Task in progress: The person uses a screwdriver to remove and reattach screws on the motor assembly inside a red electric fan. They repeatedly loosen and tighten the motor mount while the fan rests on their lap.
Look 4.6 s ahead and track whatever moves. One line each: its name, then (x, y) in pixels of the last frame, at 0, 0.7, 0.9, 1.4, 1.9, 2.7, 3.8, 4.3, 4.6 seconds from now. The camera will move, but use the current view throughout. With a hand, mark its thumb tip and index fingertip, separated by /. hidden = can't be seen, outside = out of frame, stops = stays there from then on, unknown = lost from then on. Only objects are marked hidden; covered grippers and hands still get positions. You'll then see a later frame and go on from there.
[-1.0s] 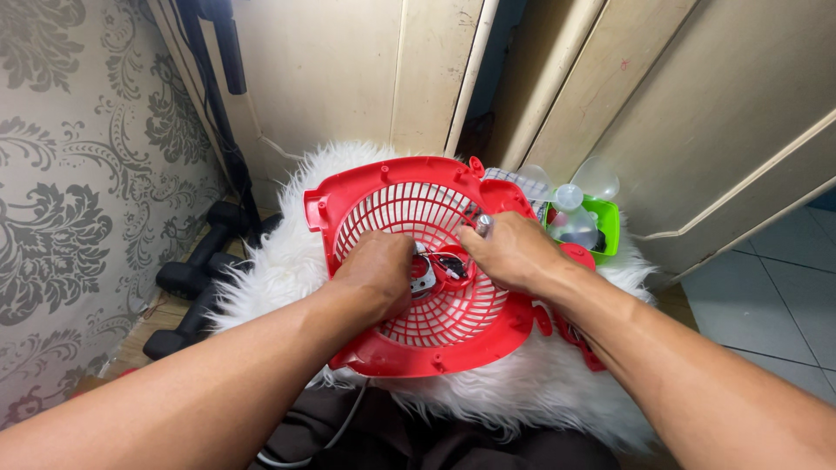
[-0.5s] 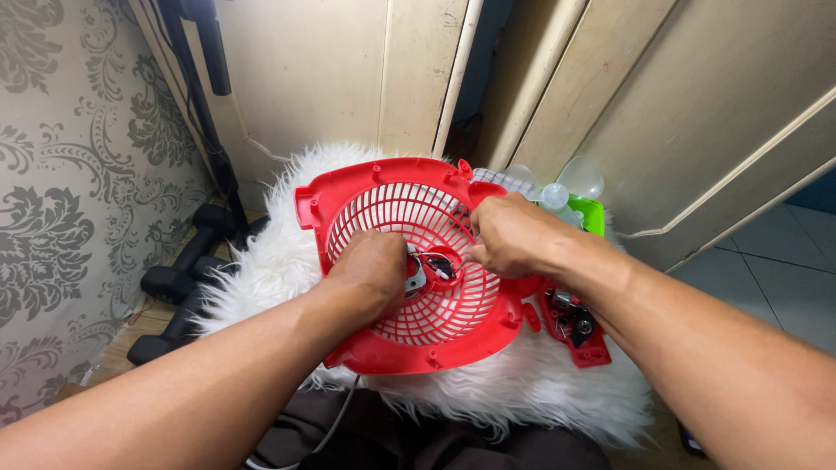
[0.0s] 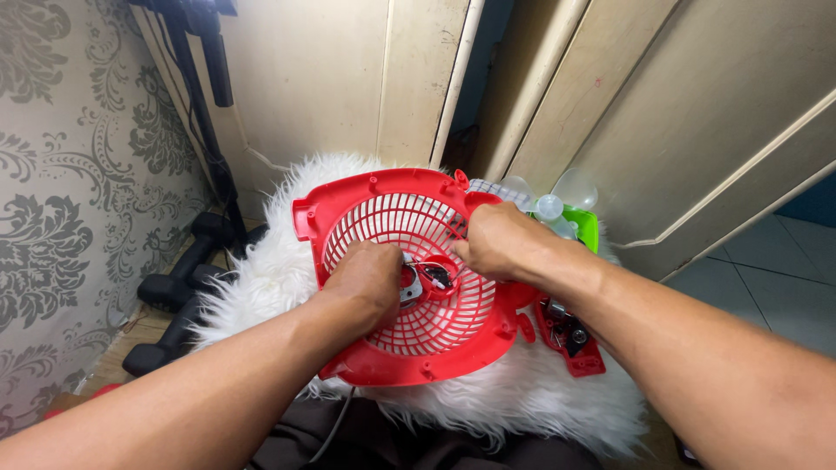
clear-handled screwdriver: (456, 232) (458, 228) (458, 226) (479, 233) (497, 249) (500, 227) (472, 246) (471, 244) (453, 246)
left hand: (385, 291)/(388, 282) (386, 285)/(392, 277) (387, 284)/(392, 273) (407, 316)/(391, 280) (467, 263)/(475, 232) (411, 307)/(403, 261) unknown
right hand: (453, 252)/(487, 248) (474, 264)/(473, 252) (455, 243)/(478, 232) (467, 250)/(464, 227) (503, 261)/(486, 245) (489, 230)/(501, 231) (466, 253)/(470, 244) (461, 250)/(472, 242) (446, 247)/(482, 248)

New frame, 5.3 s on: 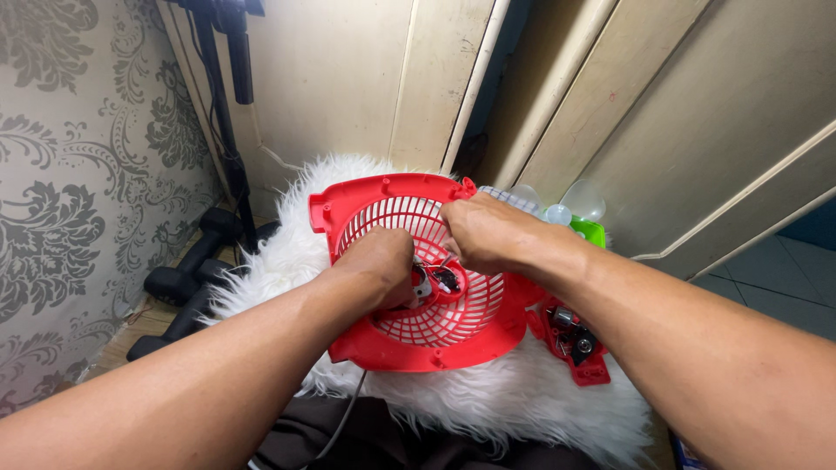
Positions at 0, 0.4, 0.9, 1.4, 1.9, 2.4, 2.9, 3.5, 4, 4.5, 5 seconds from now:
clear-handled screwdriver: (451, 226) (445, 215) (478, 221) (453, 220) (468, 213) (463, 218) (632, 286) (540, 342) stops
metal fan motor with wires: (417, 286) (414, 289) (398, 288) (398, 288) (398, 288) (398, 288) (425, 274) (434, 266) (430, 252) (426, 261) (426, 266)
left hand: (407, 308)/(398, 278) (429, 282)/(421, 246) (445, 248)/(450, 226) (456, 249)/(457, 220) (471, 240)/(477, 206) (461, 255)/(455, 226) (413, 289)/(407, 257) (422, 286)/(411, 259) (424, 286)/(407, 239) (417, 306)/(412, 235) (413, 310)/(411, 246)
right hand: (457, 245)/(467, 246) (444, 233)/(452, 206) (452, 239)/(450, 217) (446, 215)/(453, 201) (463, 203)/(449, 190) (461, 209)/(460, 195) (598, 269)/(612, 272) (581, 276)/(588, 269) (472, 272)/(473, 250) (464, 289)/(476, 264) (463, 292)/(466, 270)

